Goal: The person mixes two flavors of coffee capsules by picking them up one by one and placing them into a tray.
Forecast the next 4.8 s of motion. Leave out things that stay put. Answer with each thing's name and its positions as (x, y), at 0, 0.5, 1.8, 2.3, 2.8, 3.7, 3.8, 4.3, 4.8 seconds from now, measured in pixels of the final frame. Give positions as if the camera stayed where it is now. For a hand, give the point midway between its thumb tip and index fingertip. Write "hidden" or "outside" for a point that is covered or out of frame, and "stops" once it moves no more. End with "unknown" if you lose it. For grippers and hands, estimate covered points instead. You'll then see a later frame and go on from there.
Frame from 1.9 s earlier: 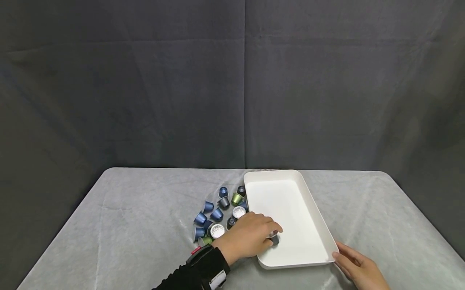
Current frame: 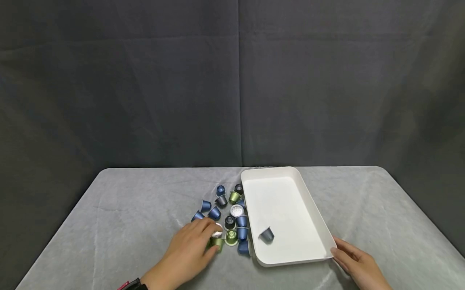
green coffee capsule: (217, 244) (217, 245) (216, 239) (228, 234) (242, 229) (263, 239) (265, 239) (275, 244) (278, 249)
left hand: (223, 233) (222, 238) (221, 235) (231, 230) (245, 224) (264, 234) (264, 236) (275, 239) (276, 243)

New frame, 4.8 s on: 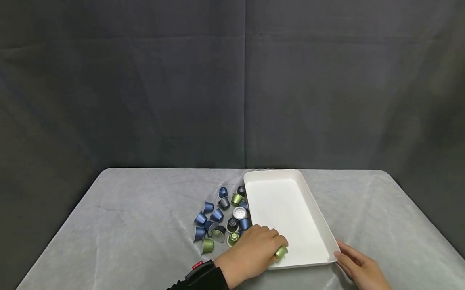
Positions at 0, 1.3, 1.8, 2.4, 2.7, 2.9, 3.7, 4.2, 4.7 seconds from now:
blue coffee capsule: (200, 234) (200, 234) (200, 234) (200, 234) (200, 234) (198, 233) (199, 234) (197, 229) (199, 224)
left hand: (279, 246) (273, 239) (245, 224) (214, 224) (204, 227) (201, 228) (201, 231) (201, 225) (205, 219)

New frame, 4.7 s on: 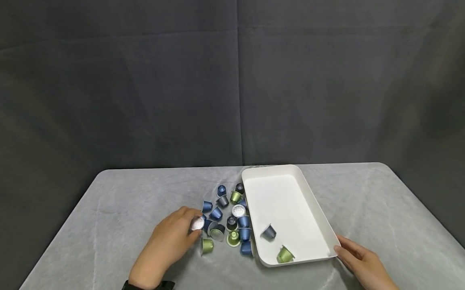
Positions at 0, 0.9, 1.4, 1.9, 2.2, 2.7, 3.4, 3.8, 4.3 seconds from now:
blue coffee capsule: (198, 224) (230, 228) (245, 232) (262, 230) (272, 235) (285, 245) (285, 252) (282, 253) (279, 253)
left hand: (204, 219) (235, 224) (249, 228) (265, 226) (273, 230) (285, 239) (284, 247) (283, 249) (280, 245)

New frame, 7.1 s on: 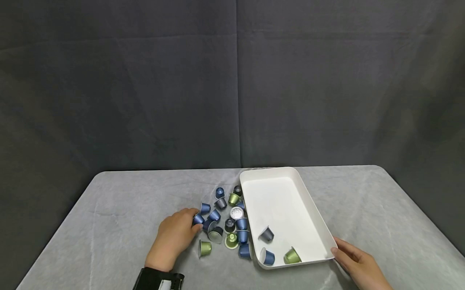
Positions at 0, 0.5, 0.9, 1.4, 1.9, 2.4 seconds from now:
blue coffee capsule: (198, 219) (199, 220) (198, 222) (196, 217) (205, 209) (231, 218)
left hand: (203, 215) (206, 217) (205, 218) (202, 213) (208, 204) (237, 214)

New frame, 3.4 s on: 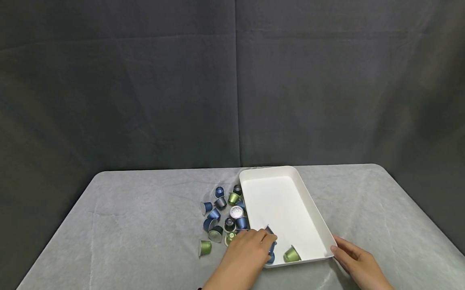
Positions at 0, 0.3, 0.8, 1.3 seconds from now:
blue coffee capsule: (272, 246) (277, 251) (283, 251) (283, 251)
left hand: (272, 242) (272, 243) (271, 244) (249, 223)

